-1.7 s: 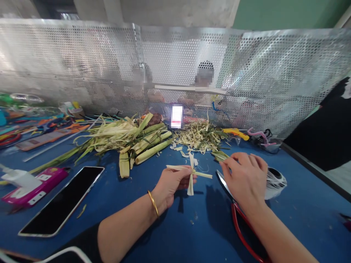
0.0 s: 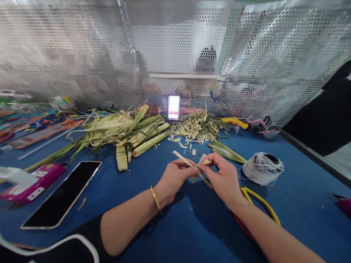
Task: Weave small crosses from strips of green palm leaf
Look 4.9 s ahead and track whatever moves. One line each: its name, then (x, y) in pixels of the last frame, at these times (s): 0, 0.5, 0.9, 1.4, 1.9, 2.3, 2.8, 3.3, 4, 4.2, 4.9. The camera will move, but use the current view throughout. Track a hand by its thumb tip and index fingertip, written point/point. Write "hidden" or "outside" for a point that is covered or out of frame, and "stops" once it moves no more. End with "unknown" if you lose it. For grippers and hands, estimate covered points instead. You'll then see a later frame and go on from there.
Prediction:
pale green palm leaf cross: (196, 168) (196, 170) (195, 171) (192, 172) (194, 172) (194, 176) (191, 172) (194, 170) (191, 171) (185, 163) (175, 157)
left hand: (203, 169)/(198, 168) (205, 171)/(198, 165) (201, 172)/(196, 167) (195, 169)/(193, 167) (203, 174)/(198, 170) (202, 179)/(201, 177) (195, 170)/(194, 175) (201, 173)/(198, 172) (198, 171)/(196, 175) (192, 162)/(191, 167) (179, 152)/(179, 156)
right hand: (200, 164)/(202, 168) (200, 164)/(203, 168) (199, 164)/(199, 162) (201, 167)/(193, 167) (200, 169)/(202, 178) (201, 174)/(204, 181) (198, 170)/(191, 160) (200, 166)/(200, 172) (197, 167)/(200, 174) (222, 151)/(219, 154) (194, 161)/(194, 160)

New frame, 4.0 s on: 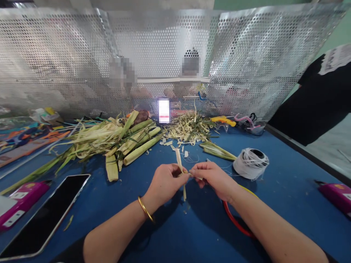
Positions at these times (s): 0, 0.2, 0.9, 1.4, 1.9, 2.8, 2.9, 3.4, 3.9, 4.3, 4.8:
pale green palm leaf cross: (183, 174) (176, 167) (166, 161) (166, 161) (177, 168) (177, 169) (178, 169) (181, 170) (178, 165) (176, 165) (184, 181)
left hand: (189, 174)/(188, 177) (183, 165)/(182, 170) (170, 156)/(170, 160) (170, 156)/(172, 159) (180, 164)/(184, 165) (183, 165)/(181, 172) (183, 166)/(181, 173) (186, 166)/(183, 175) (181, 163)/(181, 169) (180, 161)/(179, 167) (190, 181)/(189, 187)
right hand: (188, 170)/(192, 176) (211, 151)/(209, 154) (187, 163)/(187, 163) (190, 151)/(194, 157) (184, 161)/(190, 164) (187, 163)/(181, 154) (185, 165)/(180, 164) (188, 164)/(188, 168) (185, 166)/(182, 162) (189, 165)/(190, 171) (188, 166)/(186, 174)

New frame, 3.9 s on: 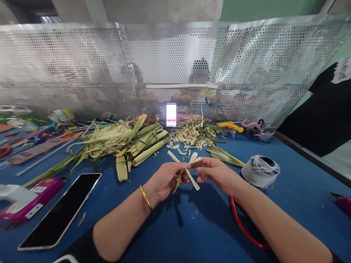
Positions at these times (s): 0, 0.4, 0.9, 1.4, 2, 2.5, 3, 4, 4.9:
pale green palm leaf cross: (186, 168) (185, 168) (193, 185) (187, 166) (193, 179) (187, 166) (189, 175) (193, 182) (191, 175)
left hand: (190, 166)/(190, 172) (189, 164)/(188, 171) (199, 185)/(198, 190) (189, 164)/(190, 165) (199, 183)/(196, 180) (190, 165)/(187, 165) (192, 177)/(192, 177) (199, 185)/(196, 182) (192, 176)/(195, 177)
right hand: (194, 169)/(190, 165) (197, 169)/(198, 175) (196, 170)/(195, 177) (190, 167)/(193, 177) (196, 168)/(196, 173) (189, 167)/(192, 175) (196, 168)/(194, 175) (197, 171)/(198, 177) (200, 166)/(200, 174)

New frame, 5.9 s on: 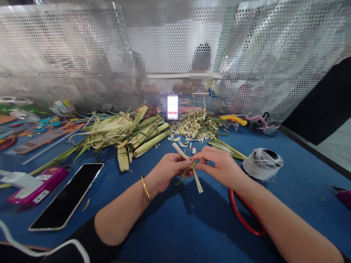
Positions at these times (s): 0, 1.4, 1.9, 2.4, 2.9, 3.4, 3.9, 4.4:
pale green palm leaf cross: (192, 165) (193, 163) (193, 162) (195, 166) (200, 178) (195, 177) (193, 180) (193, 181)
left hand: (199, 164)/(196, 166) (198, 164)/(194, 162) (197, 162)/(195, 162) (200, 168)/(197, 167) (191, 180)/(194, 179) (189, 175)/(192, 174) (186, 170)/(182, 175) (193, 164)/(191, 171)
right hand: (196, 164)/(190, 162) (197, 163)/(193, 165) (196, 163)/(193, 162) (199, 158)/(203, 165) (199, 166)/(197, 171) (197, 171)/(193, 172) (195, 175)/(193, 174) (196, 176)/(194, 173)

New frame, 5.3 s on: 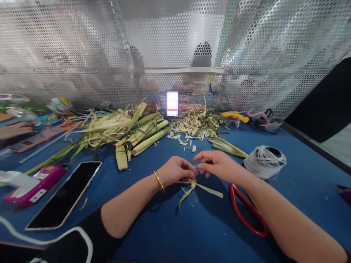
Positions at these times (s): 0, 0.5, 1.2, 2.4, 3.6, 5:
pale green palm leaf cross: (194, 184) (194, 183) (194, 181) (191, 175) (190, 176) (189, 170)
left hand: (196, 177)/(198, 176) (198, 176)/(195, 175) (197, 169)/(194, 170) (194, 169)/(189, 166) (187, 168)/(189, 171) (188, 161)/(189, 164)
right hand: (199, 167)/(193, 164) (197, 167)/(189, 158) (197, 169)/(193, 172) (197, 166)/(196, 166) (199, 168)/(192, 166) (192, 164)/(187, 164)

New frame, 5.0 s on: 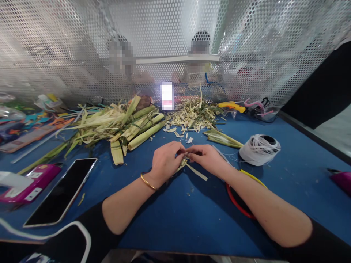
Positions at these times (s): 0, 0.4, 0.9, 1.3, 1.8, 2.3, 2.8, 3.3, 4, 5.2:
right hand: (188, 155)/(183, 156) (189, 153)/(187, 156) (189, 153)/(186, 151) (188, 155)/(186, 155) (190, 152)/(189, 153) (190, 152)/(190, 153) (195, 151)/(195, 152) (198, 152)/(196, 154) (190, 151)/(192, 154) (190, 150)/(193, 153)

